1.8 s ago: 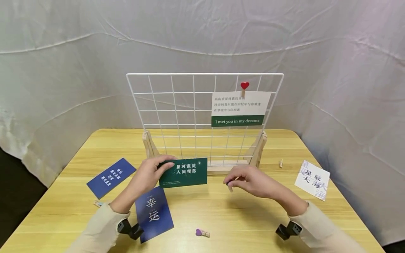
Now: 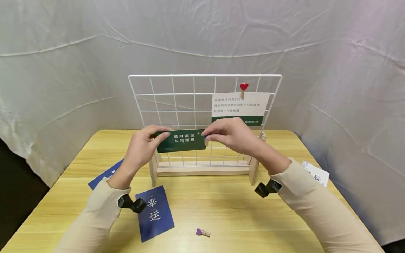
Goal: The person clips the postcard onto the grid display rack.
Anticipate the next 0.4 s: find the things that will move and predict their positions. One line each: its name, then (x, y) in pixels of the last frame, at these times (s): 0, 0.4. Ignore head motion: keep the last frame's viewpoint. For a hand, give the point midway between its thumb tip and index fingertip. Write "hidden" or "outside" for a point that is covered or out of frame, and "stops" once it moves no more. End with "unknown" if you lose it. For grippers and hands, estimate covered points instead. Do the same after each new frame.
dark green postcard: (181, 141) (180, 132)
blue heart clothespin: (206, 139) (201, 129)
left hand: (170, 133) (169, 124)
right hand: (206, 138) (201, 127)

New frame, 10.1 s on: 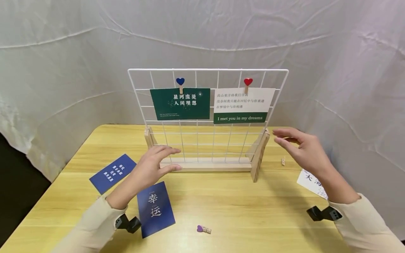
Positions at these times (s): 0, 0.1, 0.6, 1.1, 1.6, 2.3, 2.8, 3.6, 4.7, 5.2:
left hand: (182, 160) (182, 163) (175, 171) (165, 179) (158, 182) (152, 184) (153, 186) (150, 192) (149, 194) (149, 196)
right hand: (275, 136) (274, 141) (252, 164) (235, 180) (220, 193) (199, 214) (193, 227) (194, 234) (200, 229) (204, 225)

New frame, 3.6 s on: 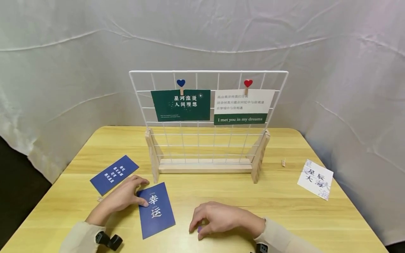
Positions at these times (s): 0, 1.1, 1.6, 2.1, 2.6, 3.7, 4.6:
blue postcard with two large characters: (156, 209) (157, 207) (157, 207) (159, 207) (161, 203) (171, 194) (181, 186)
purple heart clothespin: (201, 229) (204, 226) (206, 224) hidden hidden (213, 199) (220, 186)
left hand: (151, 193) (149, 195) (149, 197) (151, 195) (156, 187) (161, 175) (173, 167)
right hand: (194, 235) (201, 230) (204, 226) (207, 223) (207, 218) (211, 198) (217, 185)

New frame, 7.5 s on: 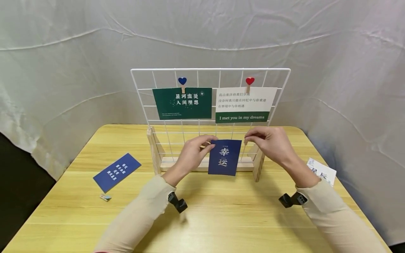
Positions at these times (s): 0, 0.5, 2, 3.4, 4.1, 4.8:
blue postcard with two large characters: (224, 157) (230, 154) (237, 149) stops
purple heart clothespin: (246, 141) (246, 136) (245, 131) stops
left hand: (217, 143) (223, 140) (233, 136) stops
right hand: (247, 138) (247, 132) (247, 126) (245, 129) stops

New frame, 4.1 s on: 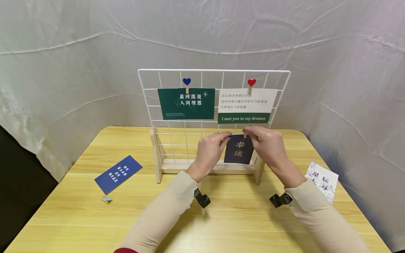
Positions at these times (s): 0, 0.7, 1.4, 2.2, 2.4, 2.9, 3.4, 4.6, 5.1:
left hand: (233, 136) (232, 136) (232, 136) (227, 141) (225, 145) (217, 154) (208, 163) (176, 174) (157, 181)
right hand: (245, 131) (248, 131) (253, 134) (265, 140) (267, 141) (256, 156) (253, 161) (256, 166) (271, 167)

